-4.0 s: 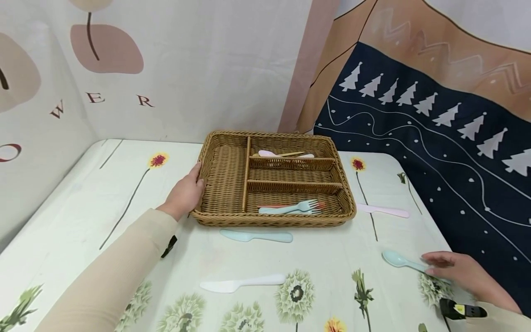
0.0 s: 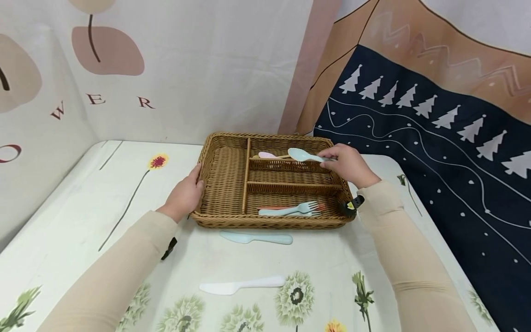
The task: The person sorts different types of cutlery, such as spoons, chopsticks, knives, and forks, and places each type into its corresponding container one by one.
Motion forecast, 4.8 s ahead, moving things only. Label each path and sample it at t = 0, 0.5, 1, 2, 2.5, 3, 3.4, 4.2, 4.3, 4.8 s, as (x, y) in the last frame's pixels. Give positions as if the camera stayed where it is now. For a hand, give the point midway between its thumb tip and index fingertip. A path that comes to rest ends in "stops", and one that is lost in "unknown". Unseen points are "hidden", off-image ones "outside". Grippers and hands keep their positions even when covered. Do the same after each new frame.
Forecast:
light blue plastic spoon: (310, 157) (297, 151) (290, 146) (280, 150) (277, 153) hidden hidden hidden hidden hidden
right hand: (312, 161) (300, 154) (294, 150) (283, 152) (281, 153) (282, 152) (283, 144) (277, 152) (276, 155) (269, 171)

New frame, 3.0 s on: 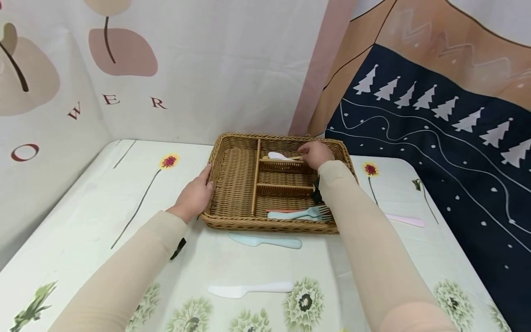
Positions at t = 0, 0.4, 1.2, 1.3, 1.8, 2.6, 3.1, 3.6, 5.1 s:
right hand: (292, 154) (294, 145) (288, 153) (286, 156) (279, 173) (269, 211) (258, 240) (247, 267) (248, 287)

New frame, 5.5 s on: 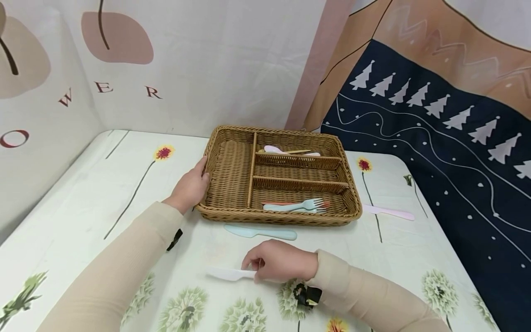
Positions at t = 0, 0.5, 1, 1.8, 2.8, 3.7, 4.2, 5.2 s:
white plastic knife: (247, 274) (237, 248) (229, 226) (221, 188) (220, 156) (218, 162) (220, 166) (217, 174)
right hand: (243, 276) (236, 252) (226, 232) (214, 191) (210, 156) (209, 161) (210, 165) (210, 171)

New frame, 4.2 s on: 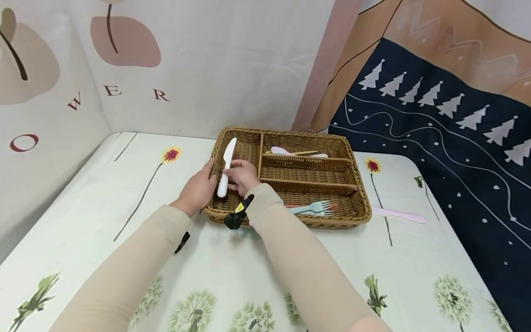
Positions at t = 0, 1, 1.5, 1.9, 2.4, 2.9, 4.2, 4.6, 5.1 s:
white plastic knife: (227, 168) (223, 176) (226, 179) stops
right hand: (217, 166) (217, 173) (217, 165) (214, 163) (216, 175) (224, 193) (245, 232) (251, 237) (253, 239)

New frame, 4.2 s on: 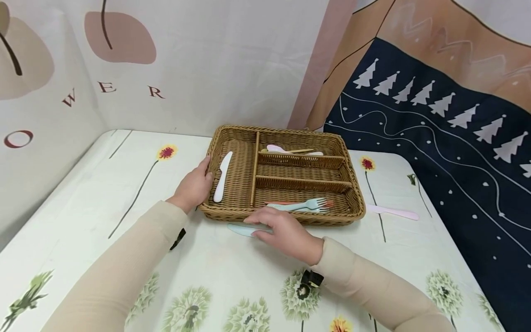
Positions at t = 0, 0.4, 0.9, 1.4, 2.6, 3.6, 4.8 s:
light blue plastic knife: (259, 231) (262, 232) (262, 232) (261, 233) (261, 243) (249, 231) (223, 186)
right hand: (241, 228) (247, 234) (249, 236) (250, 237) (253, 242) (240, 229) (212, 181)

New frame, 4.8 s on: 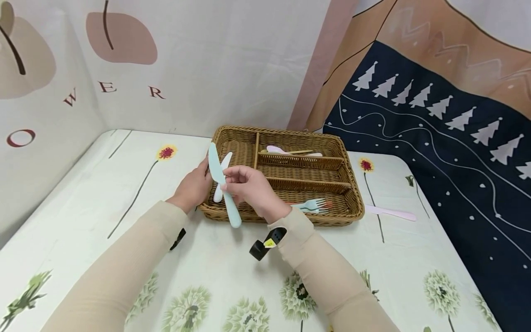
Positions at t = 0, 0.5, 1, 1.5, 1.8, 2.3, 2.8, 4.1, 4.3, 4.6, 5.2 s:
light blue plastic knife: (224, 186) (222, 169) (223, 167) (221, 169) (222, 171) (220, 175) (219, 178) stops
right hand: (213, 181) (212, 162) (215, 159) (214, 160) (214, 164) (213, 168) (214, 171) (216, 160) (222, 163) (234, 169) (269, 180)

